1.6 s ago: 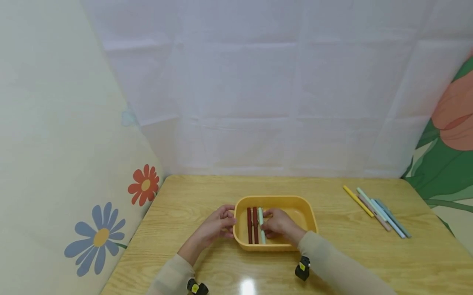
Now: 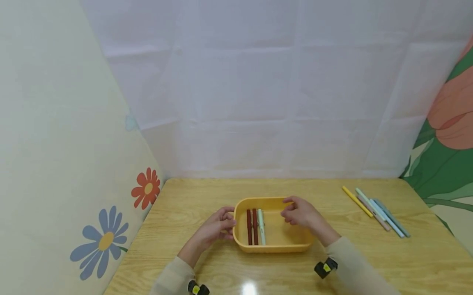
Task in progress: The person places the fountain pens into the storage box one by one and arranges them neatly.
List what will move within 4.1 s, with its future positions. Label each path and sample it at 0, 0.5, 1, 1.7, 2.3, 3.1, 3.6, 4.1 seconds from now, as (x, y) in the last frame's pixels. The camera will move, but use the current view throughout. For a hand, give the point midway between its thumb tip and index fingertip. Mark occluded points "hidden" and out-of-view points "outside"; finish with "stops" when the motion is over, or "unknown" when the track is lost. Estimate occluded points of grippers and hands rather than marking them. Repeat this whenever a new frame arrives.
right hand: (267, 207) (285, 194) (301, 188) (318, 191) (326, 192) (331, 193) (336, 196) unknown

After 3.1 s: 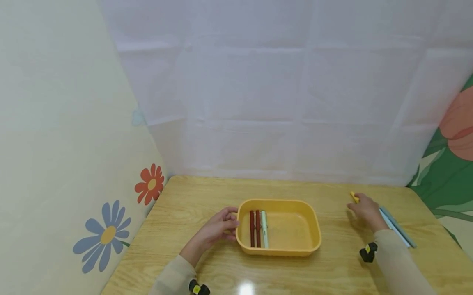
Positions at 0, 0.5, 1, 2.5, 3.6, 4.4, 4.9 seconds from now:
yellow fountain pen: (364, 208) (358, 210) hidden (331, 212) (308, 217) (292, 219) (284, 223)

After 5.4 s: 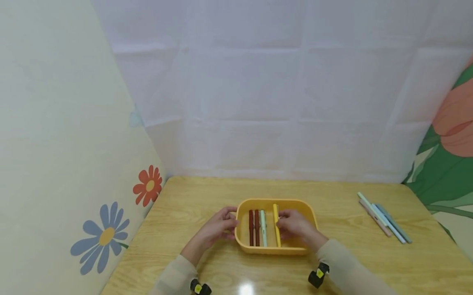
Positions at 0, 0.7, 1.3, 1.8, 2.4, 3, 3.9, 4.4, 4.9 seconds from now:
right hand: (261, 219) (259, 221) (255, 222) (256, 223) (256, 223) (260, 216) (288, 199) (307, 196) (326, 197)

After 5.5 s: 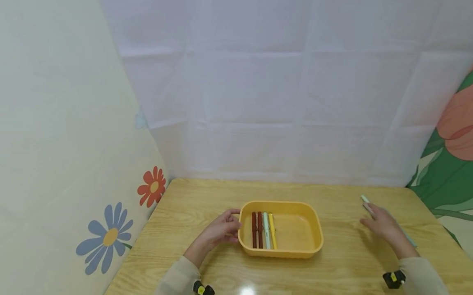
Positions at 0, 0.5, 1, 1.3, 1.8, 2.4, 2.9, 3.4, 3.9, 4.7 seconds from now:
mauve fountain pen: (378, 220) (379, 220) (374, 220) (365, 223) (359, 224) (354, 218) (348, 214) (338, 209) (327, 212) (314, 215)
right hand: (348, 209) (351, 211) (352, 214) (347, 216) (339, 220) (333, 206) (329, 204) (318, 200) (307, 204) (295, 206)

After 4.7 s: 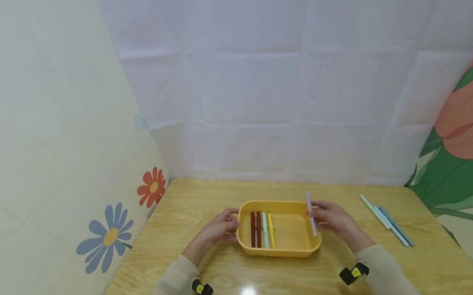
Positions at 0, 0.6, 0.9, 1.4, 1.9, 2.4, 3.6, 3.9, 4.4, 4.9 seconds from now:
mauve fountain pen: (312, 215) (298, 219) (291, 221) (285, 226) (281, 227) (280, 229) (278, 231) stops
right hand: (293, 206) (280, 210) (273, 213) (268, 219) (265, 221) (264, 223) stops

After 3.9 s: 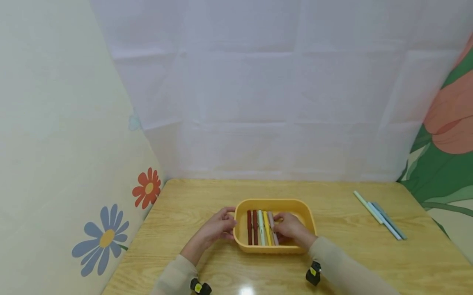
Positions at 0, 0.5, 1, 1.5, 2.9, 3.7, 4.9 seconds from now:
right hand: (258, 223) (258, 222) (259, 223) (266, 212) (316, 194) (334, 198) (346, 202)

